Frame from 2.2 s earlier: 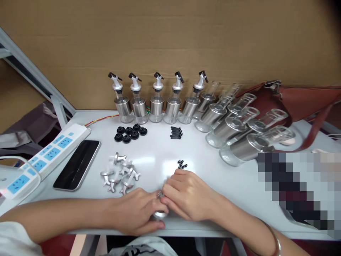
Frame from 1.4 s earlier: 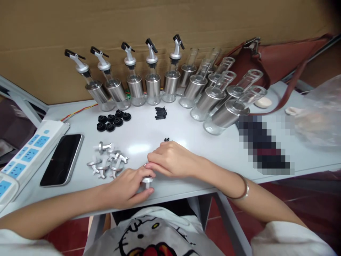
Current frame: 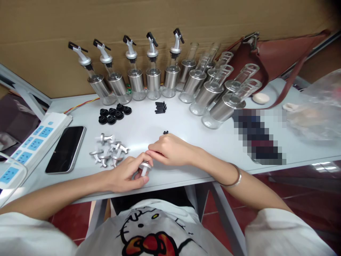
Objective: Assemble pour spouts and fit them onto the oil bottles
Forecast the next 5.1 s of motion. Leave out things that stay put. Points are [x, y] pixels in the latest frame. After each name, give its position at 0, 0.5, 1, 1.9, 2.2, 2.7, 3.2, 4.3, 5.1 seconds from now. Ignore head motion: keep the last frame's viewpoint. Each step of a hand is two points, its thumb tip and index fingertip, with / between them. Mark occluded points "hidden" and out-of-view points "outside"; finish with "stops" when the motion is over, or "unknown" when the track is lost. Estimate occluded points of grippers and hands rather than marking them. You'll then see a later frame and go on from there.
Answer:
silver pour spout: [145, 166] [146, 167] [150, 157] [160, 122] [160, 120] [160, 132] [152, 141] [148, 140] [147, 142]
black rubber stopper: [111, 119] [111, 119] [111, 119] [111, 120] [133, 124] [143, 142] [143, 143] [143, 145] [141, 146]
small black spout cap: hidden hidden hidden hidden hidden [171, 124] [162, 133] [157, 137] [157, 138]
left hand: [148, 177]/[151, 169] [148, 177]/[151, 169] [150, 163]/[149, 154] [106, 118]/[114, 116] [126, 125]/[130, 122] [137, 142]/[139, 140] [138, 148]/[139, 141] [144, 150]/[141, 143] [143, 150]/[139, 144]
right hand: [147, 152]/[157, 159] [146, 151]/[159, 159] [145, 144]/[147, 148] [164, 114]/[164, 118] [165, 114]/[165, 117] [164, 126]/[162, 131] [157, 137]/[155, 140] [152, 142]/[147, 141] [150, 144]/[146, 142]

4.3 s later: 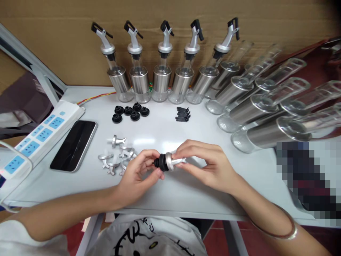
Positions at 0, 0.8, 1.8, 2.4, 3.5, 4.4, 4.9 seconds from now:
silver pour spout: [172, 161] [171, 163] [171, 165] [170, 166] [167, 173] [172, 175] [170, 174]
black rubber stopper: [161, 163] [160, 164] [161, 166] [162, 167] [159, 173] [166, 175] [162, 174]
left hand: [163, 169]/[160, 160] [162, 169]/[158, 161] [164, 174]/[159, 166] [165, 173]/[163, 168] [166, 178]/[157, 171] [167, 177]/[167, 184] [169, 178]/[161, 178]
right hand: [176, 164]/[172, 162] [173, 167]/[169, 164] [173, 168]/[171, 167] [171, 170]/[169, 168] [175, 171]/[172, 172] [170, 176]/[186, 189] [169, 176]/[175, 185]

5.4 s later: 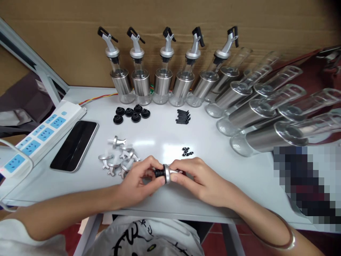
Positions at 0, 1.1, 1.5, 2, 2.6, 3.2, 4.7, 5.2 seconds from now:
silver pour spout: [169, 174] [172, 161] [172, 163] [169, 169] [167, 176] [168, 173] [168, 162] [166, 161]
black rubber stopper: [161, 173] [170, 166] [169, 169] [168, 175] [166, 181] [166, 178] [166, 173] [164, 172]
black spout lever: hidden hidden hidden hidden hidden hidden [182, 122] [187, 128]
left hand: [167, 177]/[160, 175] [164, 169]/[162, 157] [166, 173]/[163, 158] [166, 180]/[168, 163] [160, 189]/[155, 175] [160, 185]/[156, 174] [164, 176]/[174, 168] [164, 176]/[173, 167]
right hand: [168, 174]/[173, 184] [171, 173]/[159, 161] [171, 180]/[159, 166] [172, 185]/[160, 172] [171, 192]/[160, 181] [168, 189]/[161, 178] [193, 133]/[187, 121] [191, 134]/[188, 131]

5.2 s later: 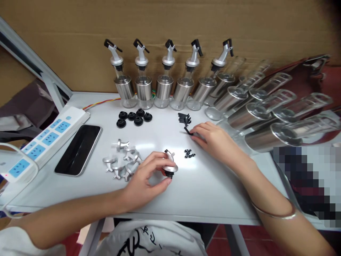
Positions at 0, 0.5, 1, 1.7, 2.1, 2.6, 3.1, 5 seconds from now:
silver pour spout: [170, 163] [168, 165] [171, 167] [170, 169] [172, 173] [170, 172] [170, 174] [164, 166]
black rubber stopper: [169, 174] [162, 171] [162, 171] [164, 176] [165, 178] [164, 178] [164, 180] hidden
black spout lever: [188, 131] [185, 146] [187, 155] [181, 165] [182, 167] [181, 165] [178, 169] [172, 163]
small black spout cap: [166, 151] [169, 153] [176, 156] [174, 158] [176, 160] [174, 158] [173, 161] [167, 154]
left hand: [168, 178]/[178, 168] [169, 176]/[169, 161] [172, 179]/[174, 161] [174, 182]/[167, 156] [176, 186]/[169, 153] [174, 186]/[173, 152] [176, 189]/[172, 160] [170, 175]/[170, 151]
right hand: [192, 137]/[189, 134] [191, 145]/[188, 147] [183, 161]/[179, 162] [181, 157]/[178, 159] [179, 158]/[175, 160] [183, 175]/[173, 158] [180, 180]/[173, 163] unknown

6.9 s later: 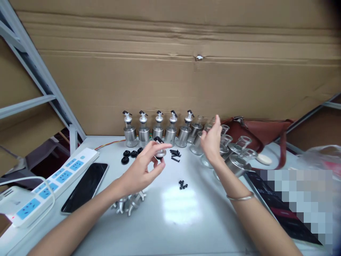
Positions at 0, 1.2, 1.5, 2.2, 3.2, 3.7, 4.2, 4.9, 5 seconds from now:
silver pour spout: [160, 150] [164, 141] [168, 143] [167, 144] [167, 151] [200, 121] [205, 126] [210, 124] [210, 124]
black rubber stopper: [159, 158] [166, 147] [166, 148] [166, 151] hidden hidden hidden hidden hidden
black spout lever: [160, 140] [168, 138] [170, 137] [169, 135] [169, 144] [204, 114] [208, 120] [213, 119] [213, 119]
glass oil bottle with steel sleeve: [199, 141] [163, 165] [163, 165] [163, 165] [164, 169] [187, 140] [197, 138] [202, 139] [202, 139]
small black spout cap: [156, 139] [164, 137] [166, 137] [165, 134] [164, 144] [200, 114] [206, 119] [210, 118] [210, 118]
left hand: [164, 161]/[172, 149] [169, 160]/[173, 138] [170, 165]/[175, 144] [169, 161]/[167, 138] [168, 163]/[165, 153] [162, 150]/[162, 133] [158, 151]/[162, 144] [143, 155]/[149, 153] [141, 153]/[147, 152]
right hand: [204, 131]/[215, 116] [168, 156]/[181, 130] [167, 158]/[172, 135] [167, 158]/[166, 144] [170, 156]/[163, 157] [196, 131]/[189, 127] [203, 132]/[198, 127] [175, 146]/[171, 142] [174, 146]/[171, 140]

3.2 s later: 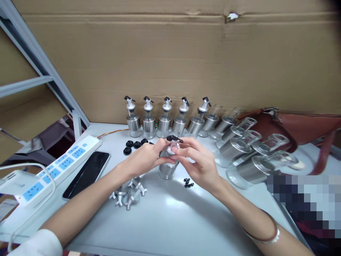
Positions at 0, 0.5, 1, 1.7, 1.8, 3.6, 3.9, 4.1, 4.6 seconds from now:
silver pour spout: [173, 146] [221, 111] [223, 118] [230, 116] stops
black spout lever: [176, 139] [228, 102] [229, 110] [236, 110] stops
glass oil bottle with steel sleeve: [168, 165] [198, 135] [209, 132] [216, 133] stops
silver pour spout: [141, 188] [141, 188] [141, 188] [141, 188] [141, 188] [141, 188] [142, 184] [150, 181] [170, 172]
small black spout cap: [169, 138] [222, 102] [225, 109] [232, 107] stops
left hand: [173, 160]/[170, 148] [167, 146]/[168, 125] [163, 145]/[167, 138] [146, 148]/[153, 146] [143, 146]/[150, 145] unknown
right hand: [176, 154]/[168, 154] [214, 125]/[205, 119] [220, 125]/[214, 119] [182, 139]/[178, 134] [182, 139]/[178, 132] [144, 200]/[148, 190] [149, 191]/[148, 190] [156, 188]/[154, 186] [179, 176]/[178, 176]

